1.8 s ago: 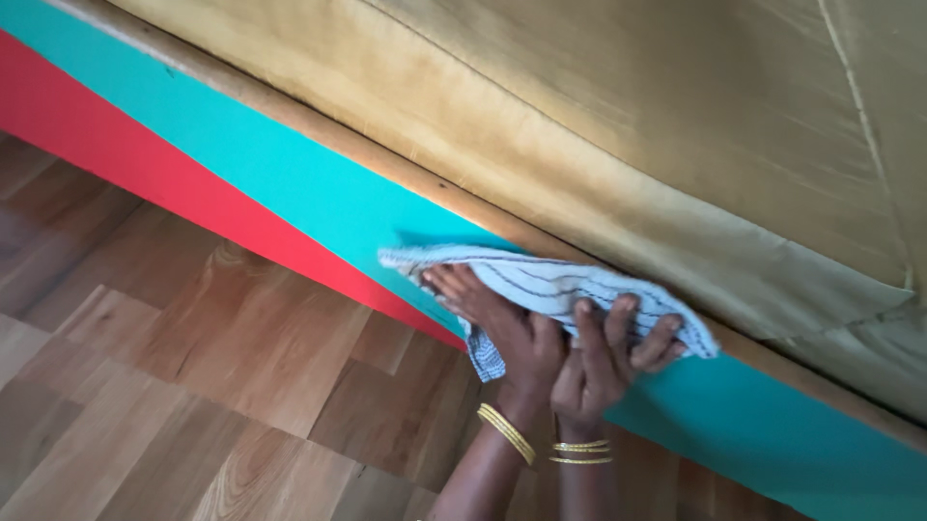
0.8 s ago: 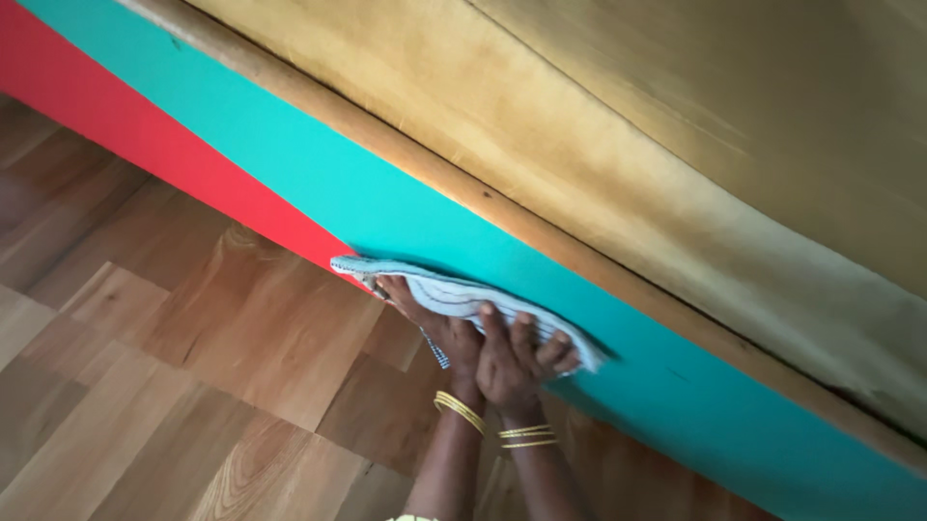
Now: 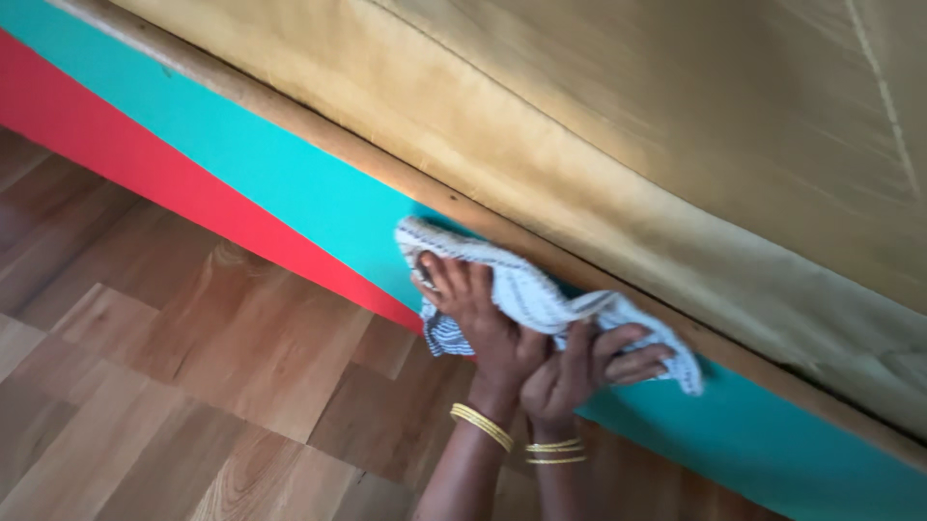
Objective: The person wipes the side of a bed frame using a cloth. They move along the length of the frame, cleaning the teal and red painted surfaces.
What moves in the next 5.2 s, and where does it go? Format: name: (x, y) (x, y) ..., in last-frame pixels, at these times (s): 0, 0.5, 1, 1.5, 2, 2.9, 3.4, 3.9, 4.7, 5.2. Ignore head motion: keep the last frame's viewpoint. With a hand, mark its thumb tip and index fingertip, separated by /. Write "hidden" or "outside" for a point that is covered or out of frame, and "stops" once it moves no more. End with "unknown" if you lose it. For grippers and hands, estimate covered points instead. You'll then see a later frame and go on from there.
striped white cleaning cloth: (539, 300) (447, 304) (461, 312) (522, 270) (402, 263) (471, 283) (407, 247) (359, 262) (471, 279) (411, 224)
left hand: (542, 309)/(467, 252) (455, 307)/(373, 280) (460, 304)/(396, 301) (533, 279)/(458, 217) (408, 264)/(320, 233) (446, 282)/(383, 269) (397, 245)/(309, 207) (334, 257)/(281, 238) (454, 277)/(377, 256) (412, 222)/(310, 176)
right hand: (558, 349)/(586, 305) (478, 343)/(478, 308) (486, 342)/(485, 313) (537, 334)/(585, 297) (442, 316)/(442, 279) (505, 335)/(506, 298) (455, 310)/(450, 270) (398, 305)/(368, 281) (506, 342)/(499, 309) (453, 296)/(448, 254)

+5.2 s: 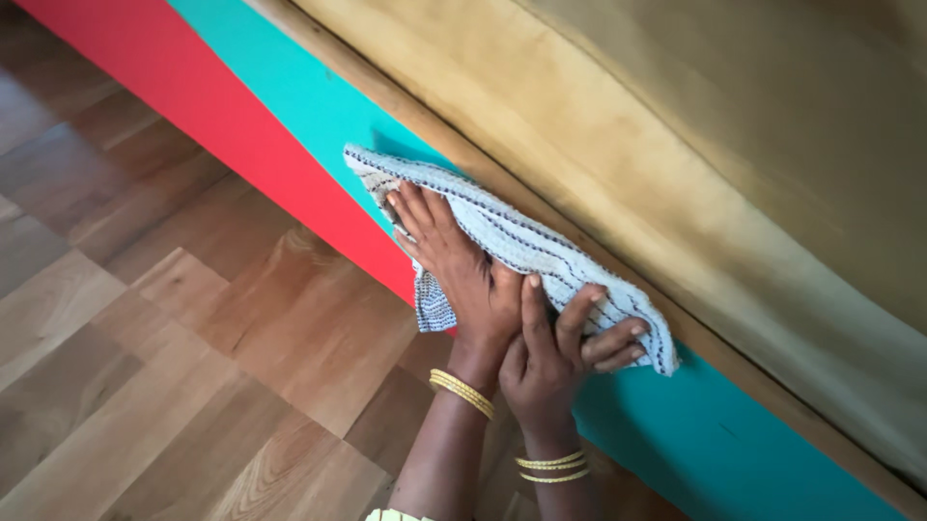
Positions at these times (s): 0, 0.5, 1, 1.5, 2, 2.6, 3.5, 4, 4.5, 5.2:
striped white cleaning cloth: (507, 246) (447, 249) (492, 310) (590, 297) (503, 295) (503, 250) (472, 202) (528, 223) (503, 251) (484, 291)
left hand: (519, 244)/(421, 185) (432, 240)/(369, 214) (481, 308)/(421, 291) (610, 305)/(517, 239) (487, 293)/(441, 275) (528, 275)/(452, 221) (433, 201)/(371, 167) (476, 222)/(408, 179) (470, 243)/(392, 212) (499, 324)/(431, 277)
right hand: (532, 325)/(534, 281) (476, 309)/(456, 274) (518, 362)/(511, 339) (607, 375)/(619, 330) (513, 339)/(508, 309) (495, 299)/(500, 252) (505, 263)/(500, 194) (577, 290)/(572, 221) (526, 306)/(510, 255) (477, 314)/(491, 267)

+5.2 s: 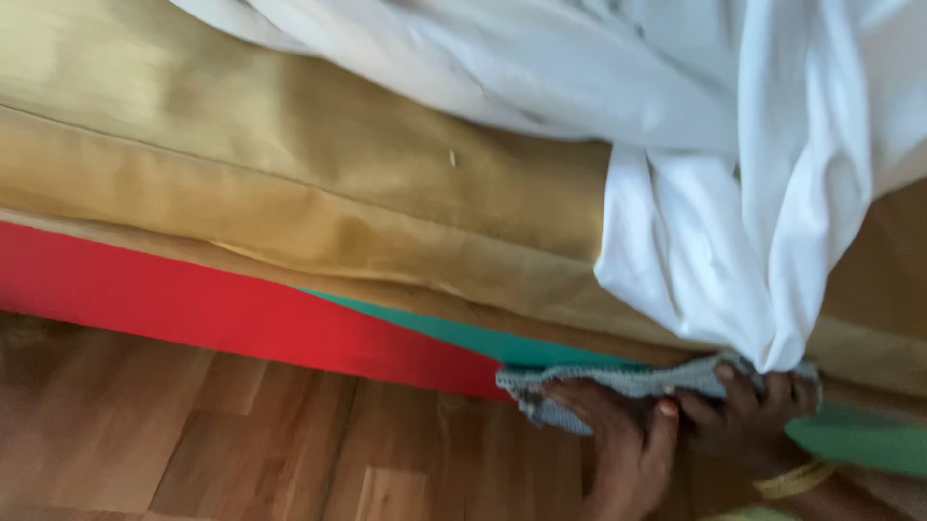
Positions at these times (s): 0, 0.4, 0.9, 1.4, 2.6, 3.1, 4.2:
striped white cleaning cloth: (652, 385) (675, 406) (680, 390) (575, 386) (584, 369) (486, 372) (534, 360)
left hand: (669, 405)/(569, 378) (641, 401)/(554, 401) (645, 394)/(585, 393) (583, 391)/(520, 367) (597, 361)/(524, 343) (493, 358)/(399, 354) (547, 346)/(466, 329)
right hand: (669, 413)/(678, 377) (673, 401)/(692, 377) (709, 419)/(718, 386) (594, 429)/(588, 394) (606, 407)/(601, 376) (531, 398)/(508, 374) (571, 398)/(557, 367)

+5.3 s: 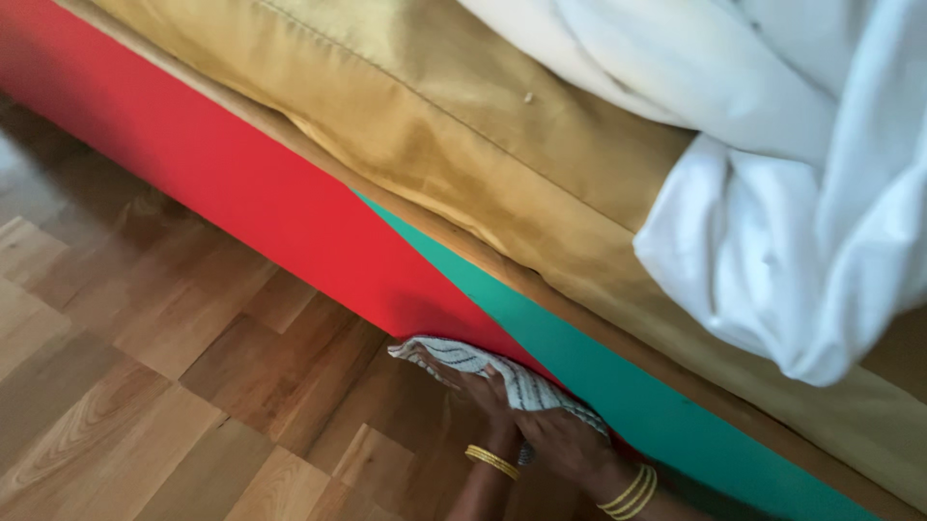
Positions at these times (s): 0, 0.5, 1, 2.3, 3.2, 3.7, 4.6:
striped white cleaning cloth: (500, 376) (547, 344) (450, 298) (467, 288) (414, 314) (484, 331) (461, 331)
left hand: (488, 353)/(422, 353) (540, 331)/(465, 299) (445, 283)/(378, 248) (448, 268)/(390, 224) (389, 308)/(342, 292) (463, 324)/(411, 307) (466, 310)/(396, 288)
right hand: (530, 428)/(515, 402) (584, 409)/(573, 367) (492, 358)/(478, 316) (506, 362)/(493, 317) (460, 361)/(423, 327) (532, 391)/(506, 349) (499, 380)/(482, 343)

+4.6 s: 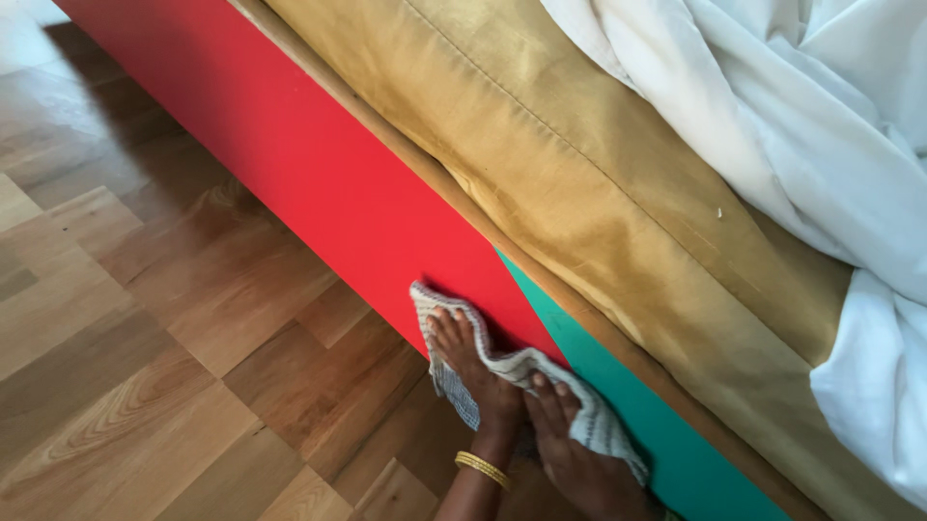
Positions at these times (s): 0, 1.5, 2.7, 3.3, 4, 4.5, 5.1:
striped white cleaning cloth: (516, 369) (510, 316) (589, 359) (493, 337) (551, 366) (512, 302) (445, 309)
left hand: (526, 348)/(457, 311) (519, 293)/(461, 231) (590, 354)/(585, 294) (502, 314)/(446, 268) (572, 356)/(494, 296) (517, 286)/(463, 221) (440, 300)/(380, 268)
right hand: (546, 429)/(536, 386) (516, 383)/(530, 351) (596, 445)/(606, 409) (517, 393)/(511, 353) (576, 432)/(572, 391) (521, 368)/(530, 326) (480, 370)/(466, 325)

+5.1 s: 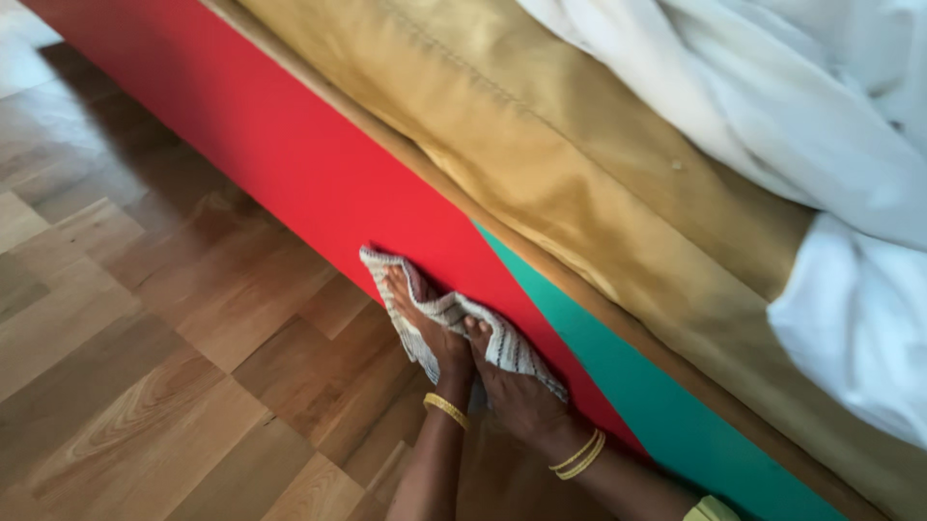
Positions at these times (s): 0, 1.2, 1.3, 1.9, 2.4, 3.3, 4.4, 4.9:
striped white cleaning cloth: (455, 313) (502, 300) (485, 292) (526, 345) (525, 311) (647, 428) (487, 334) (518, 370)
left hand: (449, 305)/(389, 276) (493, 290)/(440, 228) (474, 288)/(420, 231) (538, 331)/(450, 298) (541, 290)/(462, 233) (673, 435)/(613, 364) (470, 336)/(411, 306) (515, 356)/(440, 331)
right hand: (492, 370)/(476, 327) (526, 360)/(527, 320) (515, 355)/(509, 313) (567, 412)/(553, 358) (558, 380)/(550, 334) (662, 484)/(665, 451) (526, 400)/(502, 348) (555, 437)/(547, 380)

